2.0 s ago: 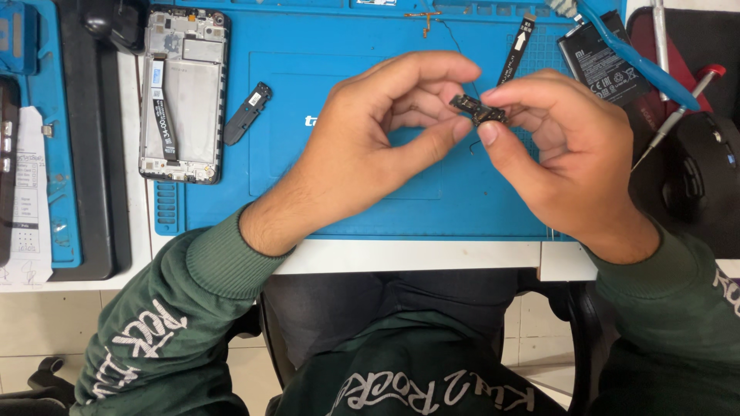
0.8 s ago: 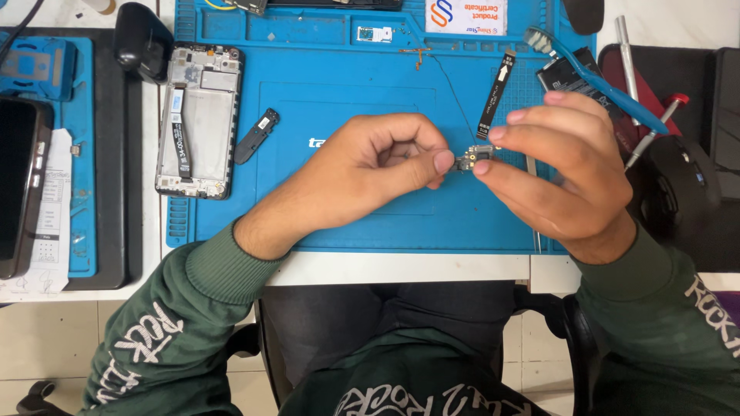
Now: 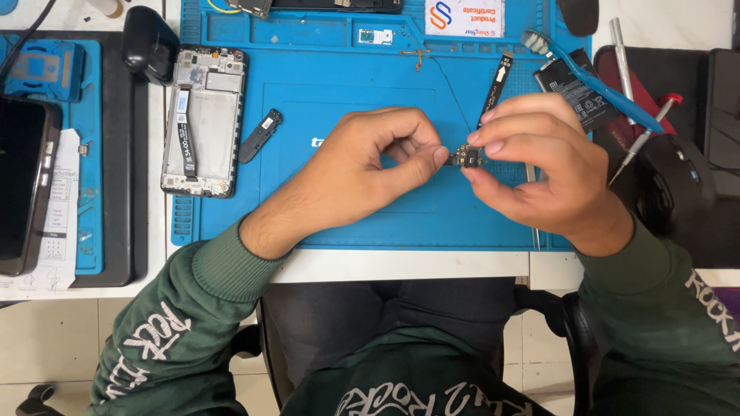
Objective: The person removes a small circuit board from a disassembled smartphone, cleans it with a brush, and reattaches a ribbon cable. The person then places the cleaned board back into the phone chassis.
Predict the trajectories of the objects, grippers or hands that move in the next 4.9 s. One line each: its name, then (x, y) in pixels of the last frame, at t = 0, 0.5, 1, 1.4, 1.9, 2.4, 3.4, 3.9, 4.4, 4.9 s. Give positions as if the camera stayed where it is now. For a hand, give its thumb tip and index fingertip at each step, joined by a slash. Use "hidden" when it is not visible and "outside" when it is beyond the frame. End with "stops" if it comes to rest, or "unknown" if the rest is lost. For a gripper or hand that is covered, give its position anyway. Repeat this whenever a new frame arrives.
small black circuit board: (464, 157) (411, 177) (407, 182) (452, 158) (454, 205) (403, 220) (346, 187) (317, 169) (310, 162) (310, 162)
smartphone chassis with ribbon cable: (205, 121) (190, 111) (194, 113) (361, 160) (408, 160) (413, 157) (413, 157) (413, 157) (413, 157) (435, 165)
blue toothbrush: (595, 83) (595, 83) (595, 83) (595, 83) (595, 83) (595, 83) (595, 83) (613, 97) (460, 208) (611, 199)
left hand: (444, 160)/(436, 165) (195, 113)/(120, 77) (225, 155)/(115, 87) (391, 208)/(330, 162) (365, 236)/(370, 206) (386, 241)/(386, 216) (376, 213)/(376, 207) (308, 192)/(327, 168) (372, 255)/(392, 216) (410, 230)/(414, 226)
right hand: (461, 165)/(492, 143) (424, 196)/(420, 169) (416, 203)/(408, 175) (464, 184)/(461, 154) (469, 229)/(473, 208) (426, 238)/(432, 222) (480, 202)/(488, 187) (630, 114)/(627, 99) (466, 254)/(486, 194) (558, 274)/(552, 225)

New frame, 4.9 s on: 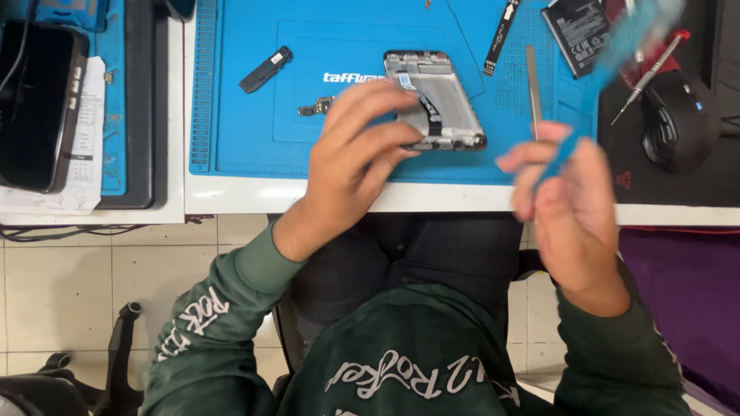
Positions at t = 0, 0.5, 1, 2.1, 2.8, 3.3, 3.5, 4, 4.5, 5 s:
blue toothbrush: (590, 98) (544, 128) (532, 133) (534, 133) (536, 140) (486, 140) (544, 132) (496, 140) stops
left hand: (408, 148)/(412, 135) (418, 132)/(421, 116) (416, 127)/(417, 110) (413, 128)/(418, 112) (411, 126)/(407, 109) (404, 130)/(414, 114) (413, 131)/(416, 116) (407, 134)/(416, 116) (407, 133)/(411, 119) (412, 133)/(412, 122)
right hand: (546, 182)/(539, 137) (591, 153)/(565, 136) (575, 143)/(538, 141) (564, 137)/(544, 145) (572, 146)/(546, 151) (540, 144)/(502, 147) (579, 130)/(543, 134) (556, 142)/(518, 144) (561, 142)/(522, 148) (543, 143)/(523, 149)

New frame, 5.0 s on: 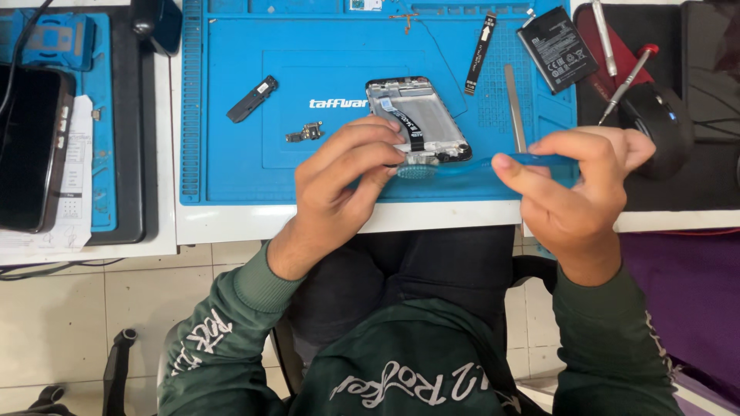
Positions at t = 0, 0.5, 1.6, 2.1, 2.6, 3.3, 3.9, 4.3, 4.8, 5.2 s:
small black circuit board: (305, 133) (305, 133) (305, 133) (314, 129) (366, 165) (411, 203) (410, 203) (412, 202) (407, 206) (414, 196)
smartphone chassis with ribbon cable: (415, 118) (400, 145) (399, 139) stops
blue toothbrush: (487, 165) (550, 193) (471, 203) (610, 104) (562, 138) stops
left hand: (398, 162)/(396, 154) (373, 212)/(383, 200) (373, 212)/(381, 169) (310, 146)/(309, 126) (350, 168)/(349, 162) (396, 216)/(401, 195) (394, 218)/(397, 195) (396, 217)/(398, 197) (391, 223)/(400, 200) (368, 179)/(359, 142)
right hand: (526, 165)/(507, 171) (580, 191)/(556, 193) (496, 201)/(465, 207) (628, 140)/(622, 123) (432, 178)/(427, 153) (429, 194)/(427, 183) (425, 198)/(429, 180) (425, 211)/(421, 184) (426, 220)/(421, 198) (437, 180)/(440, 140)

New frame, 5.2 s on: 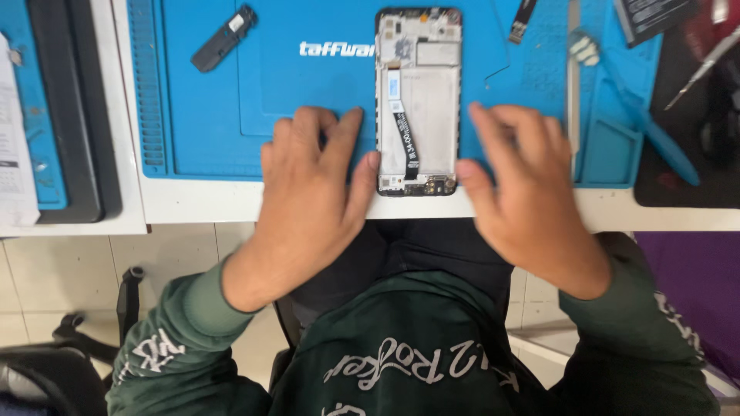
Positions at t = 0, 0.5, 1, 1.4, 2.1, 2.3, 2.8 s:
small black circuit board: (428, 186) (442, 182) (453, 210) (452, 208) (452, 204) (449, 198) (446, 200)
smartphone chassis with ribbon cable: (417, 102) (441, 65) (455, 77) (465, 74) (448, 76) (451, 72) (469, 68)
left hand: (369, 164)/(360, 114) (388, 167)/(373, 90) (428, 219)/(377, 93) (433, 218)/(382, 88) (431, 208)/(374, 72) (430, 205)/(375, 72) (426, 210)/(391, 77)
right hand: (460, 168)/(471, 113) (470, 175)/(498, 86) (477, 210)/(531, 97) (484, 202)/(541, 95) (490, 211)/(528, 90) (482, 206)/(527, 87) (479, 200)/(501, 98)

